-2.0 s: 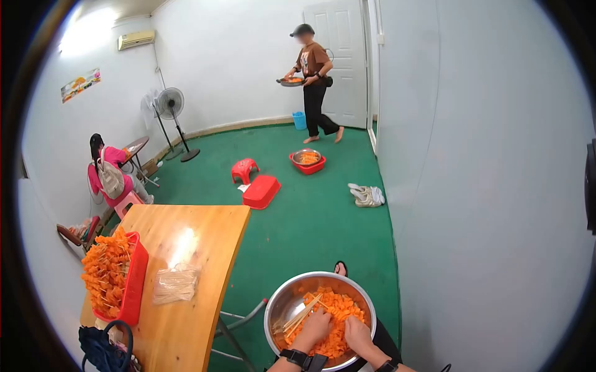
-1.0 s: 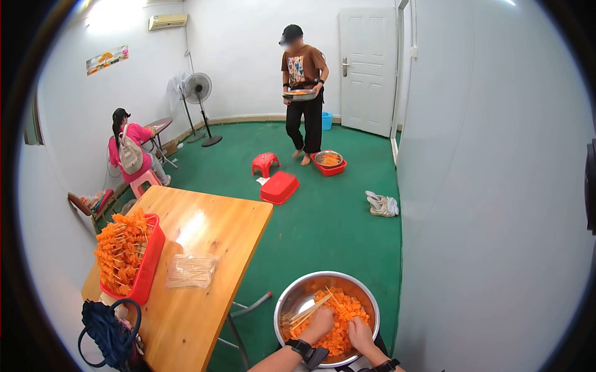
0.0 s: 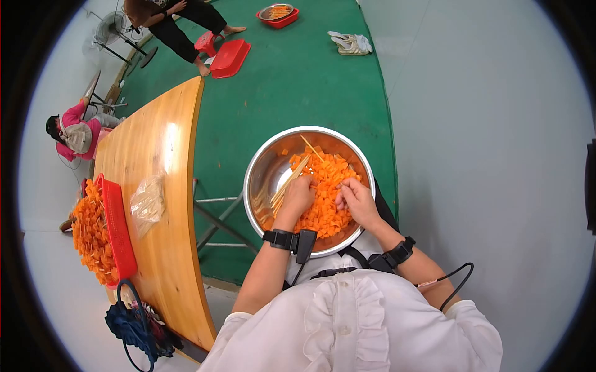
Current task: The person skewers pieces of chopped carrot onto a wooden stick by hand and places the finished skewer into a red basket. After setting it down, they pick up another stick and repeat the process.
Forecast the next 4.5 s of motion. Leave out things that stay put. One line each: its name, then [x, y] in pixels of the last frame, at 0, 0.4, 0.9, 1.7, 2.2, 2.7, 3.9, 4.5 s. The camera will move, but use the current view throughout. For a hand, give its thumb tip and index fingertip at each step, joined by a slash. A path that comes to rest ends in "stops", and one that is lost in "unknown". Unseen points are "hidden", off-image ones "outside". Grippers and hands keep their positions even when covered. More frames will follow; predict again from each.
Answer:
wooden skewer with carrot pieces: [326, 164] [315, 175] [312, 176] [314, 179] [316, 180] [321, 178] [320, 165] [320, 168]
left hand: [310, 189]/[313, 183] [291, 166]/[291, 159] [285, 165]/[285, 157] [289, 165]/[290, 157] [291, 168]/[293, 159] [303, 176]/[309, 165] [305, 190]/[306, 189] [313, 179]/[312, 178]

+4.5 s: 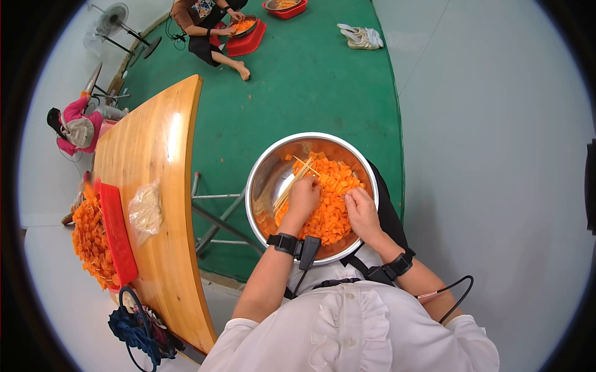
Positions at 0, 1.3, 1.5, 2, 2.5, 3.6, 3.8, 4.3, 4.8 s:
wooden skewer with carrot pieces: [324, 178] [318, 184] [317, 185] [321, 187] [325, 185] [326, 183] [324, 181] [322, 185] [318, 188]
left hand: [316, 186]/[315, 185] [290, 170]/[288, 165] [290, 170]/[288, 165] [294, 171]/[295, 165] [303, 175]/[305, 168] [311, 189]/[309, 186] [295, 173]/[291, 167] [292, 173]/[290, 166] [289, 173]/[286, 167]

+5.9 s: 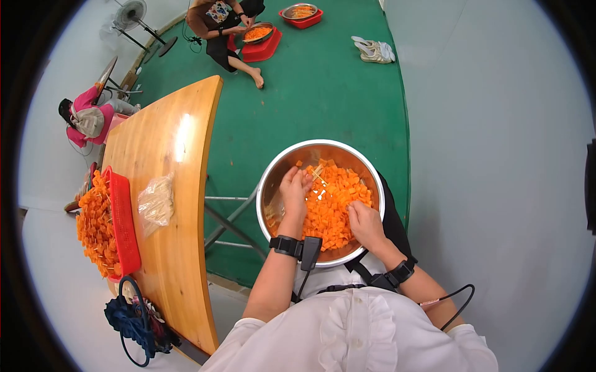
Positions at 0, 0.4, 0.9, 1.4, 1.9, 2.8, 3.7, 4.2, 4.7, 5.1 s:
wooden skewer with carrot pieces: [332, 189] [327, 191] [326, 192] [327, 195] [328, 184] [339, 174] [329, 193] stops
left hand: [300, 170]/[300, 167] [299, 167]/[308, 168] [303, 170]/[309, 170] [314, 177]/[319, 177] [311, 172]/[323, 176] [327, 194]/[324, 190] [301, 175]/[301, 170] [302, 178]/[302, 172] [306, 177]/[306, 171] [307, 180]/[309, 174]
right hand: [349, 208]/[353, 213] [346, 211]/[350, 215] [345, 211]/[348, 216] [342, 211]/[340, 218] [346, 204]/[344, 209] [357, 198]/[355, 203] [349, 209]/[353, 214] stops

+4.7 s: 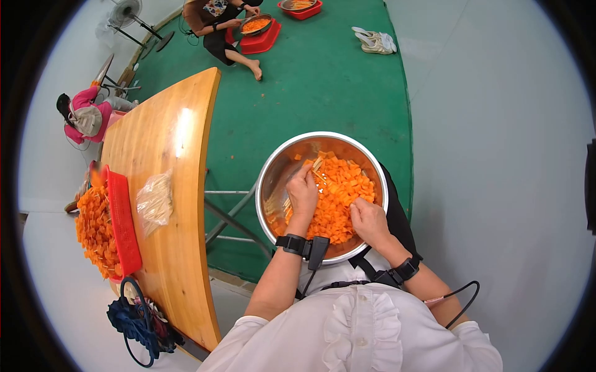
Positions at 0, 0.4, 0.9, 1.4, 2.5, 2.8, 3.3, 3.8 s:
wooden skewer with carrot pieces: [333, 186] [335, 190] [337, 184] [342, 169] [328, 190] stops
left hand: [308, 171]/[309, 164] [310, 173]/[312, 167] [321, 176]/[326, 169] [324, 185]/[322, 180] [300, 172]/[298, 165] [301, 172]/[300, 165] [304, 176]/[305, 168] [305, 175]/[306, 167]

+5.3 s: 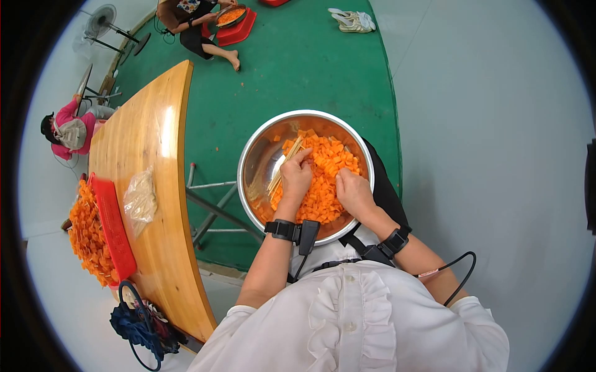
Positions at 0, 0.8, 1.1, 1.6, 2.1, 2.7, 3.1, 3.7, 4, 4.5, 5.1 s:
wooden skewer with carrot pieces: [324, 163] [321, 150] [320, 151] [309, 166] [311, 167] [312, 167] [319, 165] [318, 162] [316, 158] [321, 148] [313, 165]
left hand: [304, 162]/[309, 149] [315, 172]/[313, 170] [301, 160]/[300, 154] [284, 155]/[280, 149] [285, 155]/[281, 149] [288, 157]/[286, 149] [302, 161]/[301, 150] [299, 158]/[300, 147] [290, 156]/[287, 145] [297, 164]/[299, 157] [284, 151]/[281, 145]

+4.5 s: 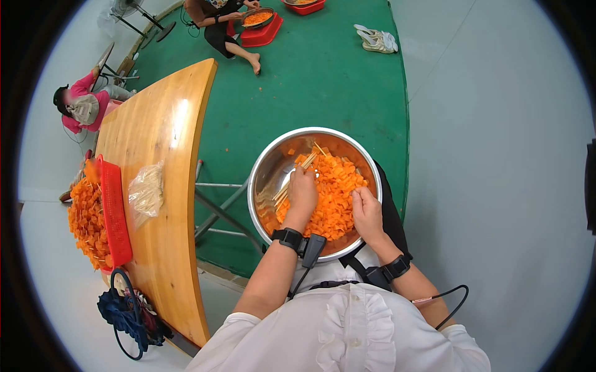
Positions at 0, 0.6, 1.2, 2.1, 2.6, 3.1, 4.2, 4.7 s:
wooden skewer with carrot pieces: [335, 168] [326, 183] [324, 182] [333, 180] [327, 180] stops
left hand: [308, 179]/[311, 173] [298, 165]/[295, 159] [295, 166]/[294, 160] [303, 178]/[302, 174] [292, 159]/[294, 152] [294, 159]/[297, 153] [295, 162]/[298, 162] [291, 158]/[300, 159]
right hand: [355, 193]/[354, 197] [346, 200]/[349, 204] [346, 199]/[349, 204] [350, 197]/[351, 201] [349, 199]/[351, 202] [348, 199]/[350, 203] stops

